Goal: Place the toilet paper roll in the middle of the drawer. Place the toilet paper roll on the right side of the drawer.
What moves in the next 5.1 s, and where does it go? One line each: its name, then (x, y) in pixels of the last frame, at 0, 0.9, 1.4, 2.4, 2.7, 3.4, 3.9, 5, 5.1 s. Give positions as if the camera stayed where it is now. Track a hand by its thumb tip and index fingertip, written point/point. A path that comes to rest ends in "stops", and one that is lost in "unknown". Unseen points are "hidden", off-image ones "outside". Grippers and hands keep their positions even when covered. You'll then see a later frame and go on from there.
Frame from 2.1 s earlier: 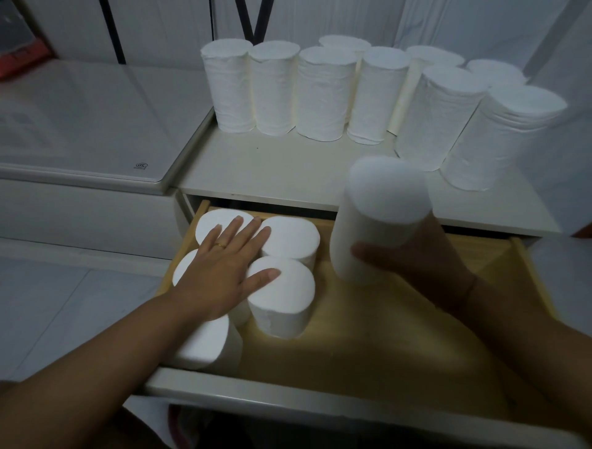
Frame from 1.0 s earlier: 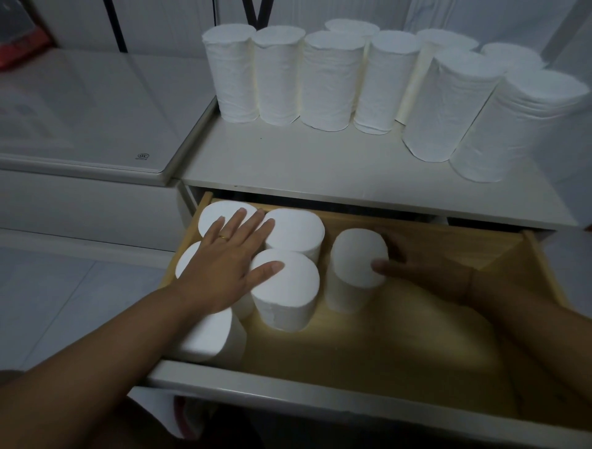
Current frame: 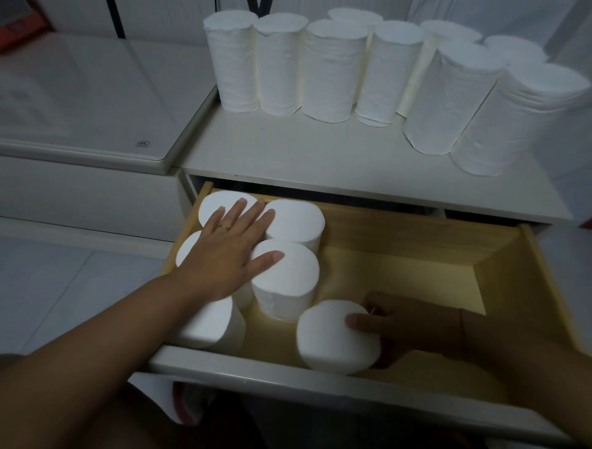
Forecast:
white toilet paper roll: (337, 339) (275, 332) (272, 321) stops
white toilet paper roll: (234, 61) (234, 61) (234, 61) (234, 61) (234, 61) (234, 61) (232, 61) (247, 125) (260, 136)
left hand: (277, 250)/(273, 206) (275, 249)/(271, 205) (275, 251)/(271, 205) (278, 222)/(272, 182) (276, 231)/(268, 189) (279, 223)/(269, 181) (281, 234)/(270, 214) (280, 229)/(272, 186) (287, 236)/(279, 191)
right hand: (344, 316)/(351, 318) (288, 314)/(291, 324) (293, 283)/(291, 283) (271, 119)/(285, 108) (256, 109)/(287, 91) (201, 15)/outside (204, 40)/(219, 7) (223, 124)/(218, 60) (238, 136)/(234, 69)

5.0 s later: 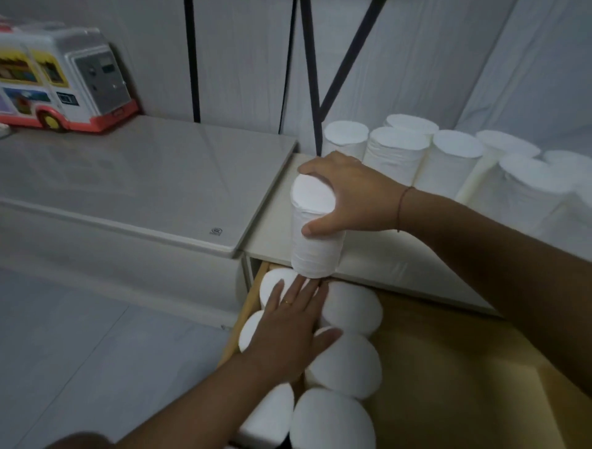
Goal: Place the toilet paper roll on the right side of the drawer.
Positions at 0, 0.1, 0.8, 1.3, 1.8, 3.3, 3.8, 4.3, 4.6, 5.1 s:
white toilet paper roll: (317, 227) (330, 239) (440, 348) (417, 368) (422, 370) (411, 339) stops
white toilet paper roll: (344, 144) (344, 144) (344, 144) (344, 144) (344, 144) (344, 144) (344, 144) (336, 167) (336, 191) (377, 226)
left hand: (339, 326)/(329, 277) (346, 336)/(337, 283) (361, 379)/(354, 319) (363, 372)/(356, 311) (363, 373)/(356, 312) (376, 329)/(362, 268) (357, 309)/(346, 255) (351, 298)/(340, 249) (352, 301)/(340, 250) (350, 313)/(339, 259)
right hand: (300, 230)/(297, 170) (314, 245)/(312, 179) (428, 358)/(420, 268) (409, 389)/(412, 315) (442, 401)/(402, 319) (373, 236)/(395, 204) (325, 150)/(352, 113) (320, 164)/(337, 119) (319, 190)/(331, 138) (366, 236)/(368, 163)

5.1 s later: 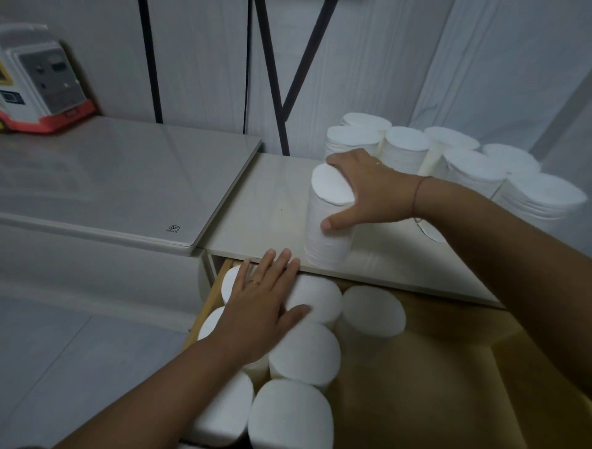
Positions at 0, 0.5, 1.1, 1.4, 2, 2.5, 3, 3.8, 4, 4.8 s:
white toilet paper roll: (331, 216) (383, 263) (432, 386) (424, 381) (419, 382) (415, 388) (373, 379) (367, 377) (370, 383) (370, 383)
white toilet paper roll: (352, 142) (352, 142) (352, 142) (352, 142) (352, 142) (352, 142) (352, 142) (352, 142) (352, 142) (343, 165)
left hand: (308, 302)/(299, 251) (331, 332)/(325, 277) (347, 362)/(345, 306) (347, 364)/(345, 307) (350, 368)/(345, 308) (350, 364)/(345, 308) (349, 365)/(346, 310) (348, 364)/(346, 308) (360, 348)/(357, 290) (364, 336)/(360, 286)
right hand: (320, 225)/(322, 157) (379, 274)/(365, 194) (432, 412)/(421, 325) (426, 416)/(420, 327) (421, 406)/(420, 339) (441, 385)/(422, 364) (391, 371)/(384, 367) (391, 354)/(388, 359) (412, 296)/(418, 295) (324, 146)/(351, 118)

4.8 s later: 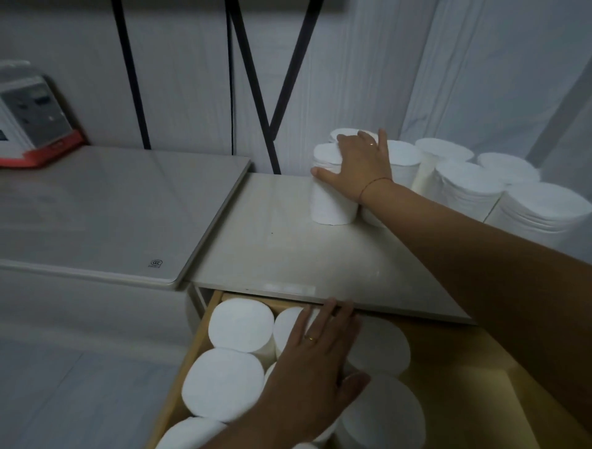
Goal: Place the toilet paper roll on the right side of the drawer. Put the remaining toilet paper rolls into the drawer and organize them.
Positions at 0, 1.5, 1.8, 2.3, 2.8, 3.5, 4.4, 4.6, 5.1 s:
white toilet paper roll: (334, 184) (426, 302) (505, 391) outside outside outside outside stops
white toilet paper roll: (541, 215) (541, 215) (541, 215) (541, 215) (541, 215) (541, 215) (541, 215) (541, 215) (530, 238)
left hand: (365, 372)/(358, 315) (369, 383)/(365, 325) (371, 390)/(365, 329) (369, 396)/(363, 334) (369, 393)/(364, 334) (366, 390)/(363, 332) (366, 390)/(363, 332) (370, 394)/(365, 332) (387, 409)/(383, 344)
right hand: (312, 166)/(339, 135) (415, 302)/(415, 218) (500, 405)/(478, 286) outside/(451, 372) outside/(460, 429) outside outside (446, 389)/(456, 395) (497, 231)/outside

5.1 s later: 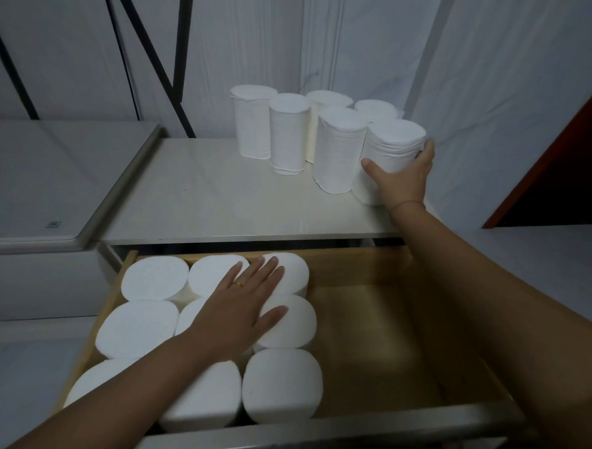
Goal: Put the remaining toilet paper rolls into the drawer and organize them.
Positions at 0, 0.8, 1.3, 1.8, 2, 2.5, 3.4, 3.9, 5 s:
white toilet paper roll: (388, 162) (376, 211) (347, 280) (329, 290) (330, 291) (332, 283) (332, 280) (342, 278) (342, 278)
white toilet paper roll: (339, 150) (339, 150) (339, 150) (339, 150) (339, 150) (339, 150) (339, 150) (339, 150) (326, 150)
left hand: (283, 305)/(283, 263) (283, 305)/(282, 262) (283, 305)/(283, 262) (282, 306)/(283, 263) (282, 306)/(282, 263) (283, 306)/(283, 263) (282, 306)/(283, 263) (329, 283)/(325, 243) (331, 294)/(329, 254)
right hand: (363, 159)/(427, 139) (356, 218)/(405, 174) (333, 294)/(362, 241) (330, 314)/(334, 247) (334, 309)/(312, 249) (319, 298)/(334, 248) (319, 295)/(336, 251) (345, 208)/(363, 190) (309, 129)/(350, 95)

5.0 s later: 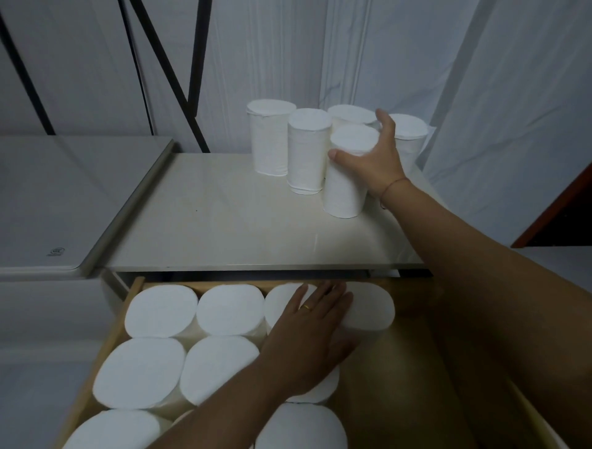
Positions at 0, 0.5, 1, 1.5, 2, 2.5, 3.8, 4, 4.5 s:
white toilet paper roll: (350, 171) (410, 228) (458, 333) (423, 347) (427, 357) (378, 377) (374, 368) stops
left hand: (356, 338)/(353, 287) (356, 334)/(351, 288) (356, 335)/(351, 289) (357, 335)/(352, 289) (354, 333)/(351, 289) (354, 332)/(351, 289) (351, 322)/(349, 286) stops
right hand: (331, 149)/(377, 111) (397, 214)/(424, 156) (436, 328)/(455, 255) (402, 354)/(418, 290) (414, 336)/(413, 301) (382, 348)/(388, 344) (297, 152)/(326, 112) (284, 138)/(311, 105) (287, 135)/(308, 110)

